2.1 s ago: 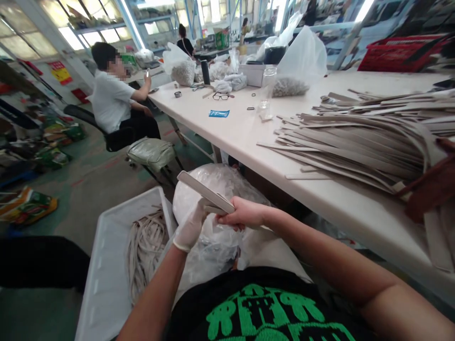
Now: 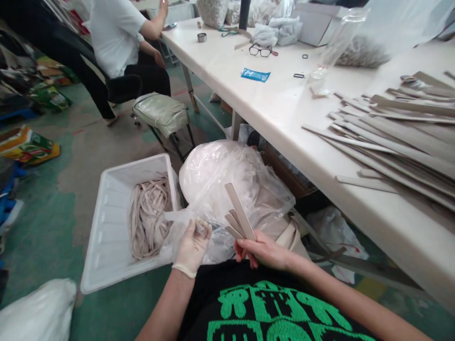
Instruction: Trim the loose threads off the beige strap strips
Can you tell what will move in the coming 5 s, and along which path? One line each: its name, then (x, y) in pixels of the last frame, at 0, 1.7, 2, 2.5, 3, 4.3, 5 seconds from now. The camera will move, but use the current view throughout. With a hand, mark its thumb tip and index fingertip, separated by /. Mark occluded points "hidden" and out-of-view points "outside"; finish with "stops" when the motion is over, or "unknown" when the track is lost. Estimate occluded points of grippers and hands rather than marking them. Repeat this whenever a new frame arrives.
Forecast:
bunch of beige strap strips: (242, 227) (222, 216) (227, 226) (232, 226) (241, 231) (347, 264) (298, 178)
beige strap strip: hidden (190, 206) (196, 218) (207, 230) (222, 238) (236, 260) (255, 230)
clear plastic sleeve: (181, 218) (176, 202) (179, 212) (188, 223) (201, 232) (227, 254) (253, 237)
right hand: (236, 242)/(238, 256) (221, 228)/(228, 235) (230, 234)/(238, 241) (229, 237)/(238, 244) (236, 242)/(244, 249) (319, 288)/(313, 292) (283, 192)/(264, 190)

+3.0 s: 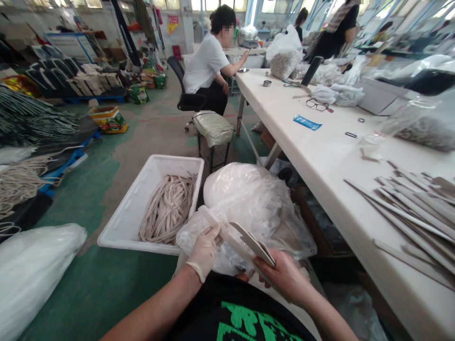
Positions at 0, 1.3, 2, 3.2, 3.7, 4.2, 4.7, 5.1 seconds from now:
bunch of beige strap strips: (257, 248) (368, 316) (331, 220) (318, 220) (309, 246) (288, 246) (290, 241) (276, 234)
beige strap strip: (238, 246) (249, 269) (274, 250) (147, 206) (124, 144) hidden hidden hidden
clear plastic sleeve: (222, 232) (242, 260) (271, 256) (145, 196) (128, 150) hidden hidden hidden
left hand: (225, 227)/(225, 226) (205, 196)/(215, 193) (260, 265)/(266, 269) (136, 200)/(142, 180) (126, 169)/(125, 156) (233, 222)/(233, 220) (220, 226)/(225, 226) (236, 238)/(251, 234)
right hand: (250, 256)/(255, 267) (333, 323)/(322, 333) (314, 225)/(293, 218) (294, 223)/(288, 221) (289, 247)/(285, 249) (275, 251)/(271, 251) (277, 249)/(274, 248) (266, 244)/(257, 246)

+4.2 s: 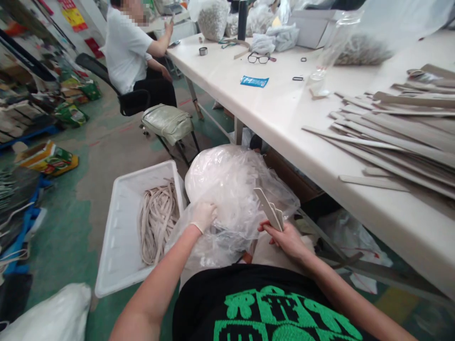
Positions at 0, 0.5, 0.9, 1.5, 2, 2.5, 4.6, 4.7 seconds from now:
bunch of beige strap strips: (273, 214) (273, 209) (256, 211) (260, 188) (260, 164) (267, 146) (249, 211) (252, 212)
clear plastic sleeve: hidden hidden (225, 226) (234, 219) (239, 210) (246, 210) hidden (139, 203)
left hand: (219, 212)/(219, 210) (207, 223)/(212, 221) (219, 233)/(231, 224) (222, 233)/(225, 225) (241, 235)/(241, 231) (247, 247)/(249, 250) unknown
right hand: (263, 225)/(260, 224) (264, 221)/(262, 221) (249, 226)/(243, 230) (246, 205)/(247, 200) (244, 183)/(245, 179) (248, 160)/(251, 158) (250, 214)/(243, 223) (252, 217)/(246, 225)

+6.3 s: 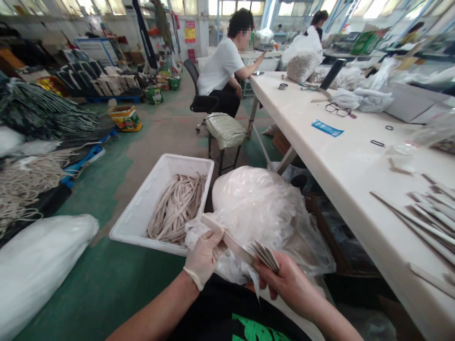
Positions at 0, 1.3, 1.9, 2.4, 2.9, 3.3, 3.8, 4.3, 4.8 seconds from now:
bunch of beige strap strips: (266, 258) (248, 262) (246, 265) (243, 260) (239, 249) (242, 248) (240, 244) (234, 262) (247, 249)
beige strap strip: (235, 246) (217, 246) (223, 256) (216, 247) (214, 235) (216, 240) (209, 230) (217, 240) (219, 236)
clear plastic sleeve: (215, 226) (195, 221) (212, 248) (200, 229) (203, 223) (203, 228) (195, 219) (202, 227) (207, 224)
left hand: (222, 229)/(224, 228) (182, 211)/(194, 209) (203, 228)/(208, 230) (209, 225)/(212, 229) (214, 223)/(216, 228) (213, 224)/(219, 229) (213, 222)/(218, 226) (215, 228)/(220, 225) (214, 228)/(222, 224)
right hand: (250, 263)/(256, 273) (238, 262)/(245, 276) (237, 267)/(246, 279) (235, 262)/(244, 275) (235, 257)/(237, 267) (232, 253)/(238, 266) (232, 247)/(236, 260) (235, 263)/(229, 248) (233, 252)/(232, 269)

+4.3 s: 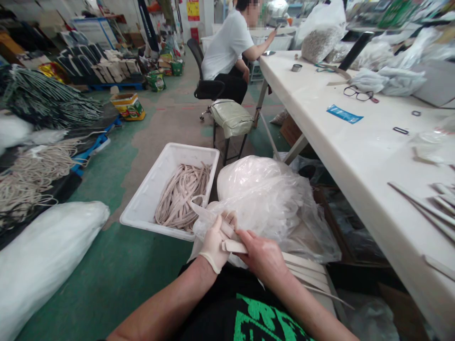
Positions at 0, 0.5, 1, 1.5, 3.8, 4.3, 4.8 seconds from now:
bunch of beige strap strips: (240, 248) (254, 236) (251, 240) (258, 241) (296, 263) (324, 246) (352, 230)
beige strap strip: (224, 226) (226, 223) (226, 222) (236, 230) (255, 239) (236, 257) (290, 252)
clear plastic sleeve: (209, 214) (215, 211) (216, 211) (225, 218) (243, 228) (228, 248) (287, 257)
left hand: (222, 216)/(227, 212) (221, 216)/(229, 212) (230, 216)/(234, 219) (232, 213)/(235, 217) (243, 222)/(258, 226) (203, 187)/(210, 180) (280, 259)/(283, 267)
right hand: (241, 249)/(236, 235) (241, 238)/(239, 254) (246, 243)/(250, 256) (250, 244)/(254, 258) (277, 258)/(274, 258) unknown

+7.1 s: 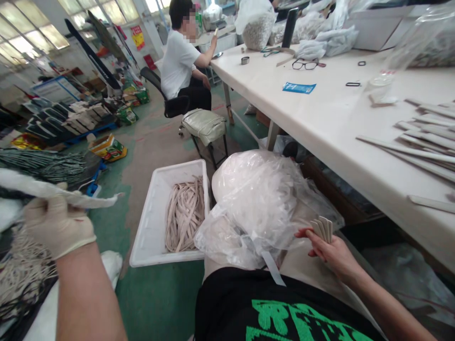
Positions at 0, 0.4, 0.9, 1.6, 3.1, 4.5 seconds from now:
bunch of beige strap strips: (323, 231) (316, 233) (318, 235) (303, 245) (277, 236) (287, 226)
left hand: (78, 193)/(74, 191) (169, 197)/(162, 190) (264, 265)/(279, 250) (269, 257)/(273, 257) (266, 264)/(269, 263) (278, 219)/(277, 222)
right hand: (303, 228)/(297, 233) (299, 231)/(295, 237) (302, 232)/(296, 232) (290, 248)/(286, 258) (270, 238)/(280, 245) (278, 233)/(281, 237)

